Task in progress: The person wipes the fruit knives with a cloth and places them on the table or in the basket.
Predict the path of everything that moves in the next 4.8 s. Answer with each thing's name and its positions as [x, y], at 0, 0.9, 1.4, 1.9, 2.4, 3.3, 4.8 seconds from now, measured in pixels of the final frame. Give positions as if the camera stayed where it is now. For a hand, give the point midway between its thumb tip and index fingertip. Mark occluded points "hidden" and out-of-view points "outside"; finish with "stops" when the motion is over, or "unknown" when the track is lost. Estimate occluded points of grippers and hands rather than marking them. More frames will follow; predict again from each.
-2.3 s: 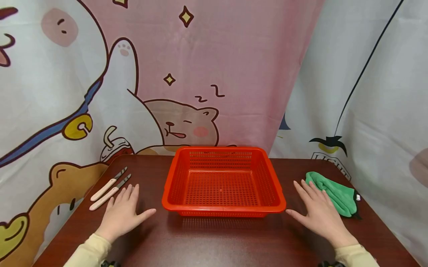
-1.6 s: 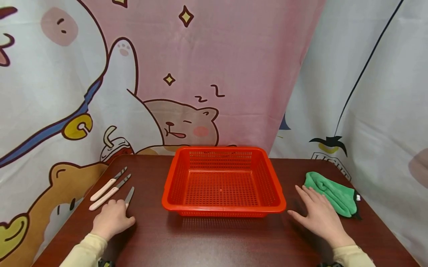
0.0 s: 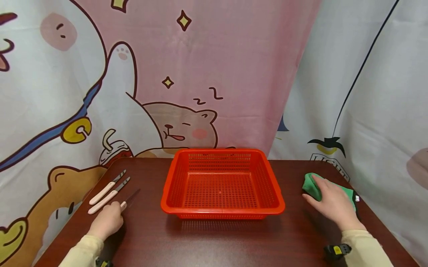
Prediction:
fruit knife with pale pink handle: [124, 205] [131, 187] [141, 179] [152, 174] [166, 171] [190, 167] [224, 149]
green cloth: [328, 190] [316, 184] [314, 184] [313, 184] [313, 185] [305, 170] [225, 171]
left hand: [123, 213] [132, 196] [143, 188] [157, 181] [171, 178] [196, 175] [216, 174]
right hand: [313, 186] [317, 180] [316, 180] [316, 184] [318, 186] [313, 172] [231, 177]

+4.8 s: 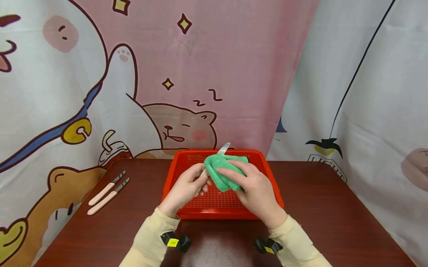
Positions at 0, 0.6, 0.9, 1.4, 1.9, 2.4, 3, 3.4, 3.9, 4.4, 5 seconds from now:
fruit knife with pale pink handle: [223, 150] [210, 171] [210, 171] [207, 171] [208, 170] [221, 153] [222, 154] [209, 174] [209, 174] [204, 171] [209, 169]
green cloth: [225, 171] [231, 165] [235, 161] [247, 157] [233, 167] [224, 175] [225, 174] [233, 166] [243, 161] [254, 157] [231, 170]
right hand: [231, 177] [240, 168] [245, 165] [256, 161] [244, 172] [232, 181] [235, 177] [243, 170] [253, 165] [264, 162] [242, 175]

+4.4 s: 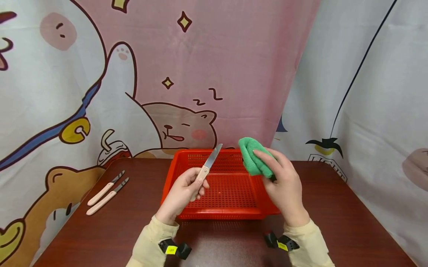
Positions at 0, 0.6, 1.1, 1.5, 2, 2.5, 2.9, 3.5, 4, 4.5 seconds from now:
fruit knife with pale pink handle: [205, 171] [210, 169] [225, 152] [212, 173] [211, 174] [209, 165] stops
green cloth: [255, 157] [232, 170] [226, 173] [232, 167] [245, 160] [254, 159] [249, 162] [228, 170] [240, 164] [249, 162]
left hand: [211, 177] [218, 174] [220, 177] [219, 178] [218, 181] [210, 170] [207, 162] [210, 165] [208, 163] [206, 164]
right hand: [265, 162] [243, 175] [236, 178] [242, 171] [256, 164] [264, 164] [258, 168] [234, 176] [247, 170] [258, 168]

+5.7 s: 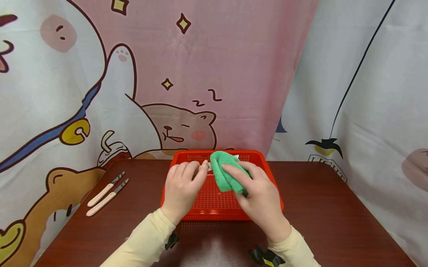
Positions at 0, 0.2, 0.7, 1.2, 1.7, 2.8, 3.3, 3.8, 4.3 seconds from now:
green cloth: [228, 171] [226, 171] [230, 170] [242, 166] [255, 161] [227, 172] [229, 171] [239, 167] [255, 164]
right hand: [235, 177] [231, 177] [236, 176] [250, 172] [261, 168] [234, 178] [236, 176] [246, 174] [263, 171]

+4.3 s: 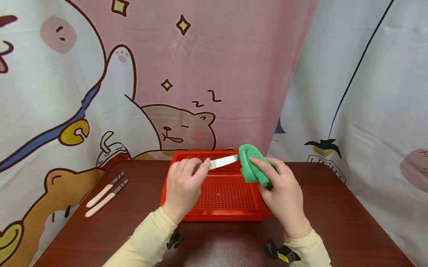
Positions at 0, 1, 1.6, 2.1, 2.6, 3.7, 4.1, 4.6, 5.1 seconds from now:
fruit knife with pale pink handle: [212, 164] [214, 155] [213, 156] [211, 162] [211, 170] [208, 178] stops
green cloth: [255, 164] [287, 168] [289, 168] [288, 168] [286, 169] [286, 169] [286, 169] [283, 167] [279, 167]
left hand: [212, 163] [216, 158] [216, 161] [213, 167] [213, 174] [216, 170] [219, 158] [207, 146] [167, 156]
right hand: [262, 171] [293, 173] [295, 173] [295, 173] [293, 173] [293, 174] [293, 174] [290, 173] [286, 172]

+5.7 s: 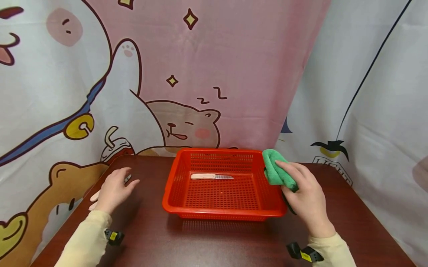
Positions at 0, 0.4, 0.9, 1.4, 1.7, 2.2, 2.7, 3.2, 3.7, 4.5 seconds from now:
fruit knife with pale pink handle: [94, 206] [94, 206] [115, 190] [116, 191] [118, 192] [119, 188] [132, 167] [154, 156] [183, 162] [204, 181]
green cloth: [278, 168] [273, 168] [271, 168] [271, 168] [271, 168] [270, 168] [266, 166] [255, 163] [241, 163] [219, 173]
left hand: [138, 175] [128, 187] [122, 191] [120, 193] [122, 193] [122, 190] [136, 170] [159, 161] [189, 165] [213, 175]
right hand: [286, 174] [282, 173] [281, 174] [279, 174] [279, 174] [279, 174] [275, 172] [265, 169] [250, 169] [223, 179]

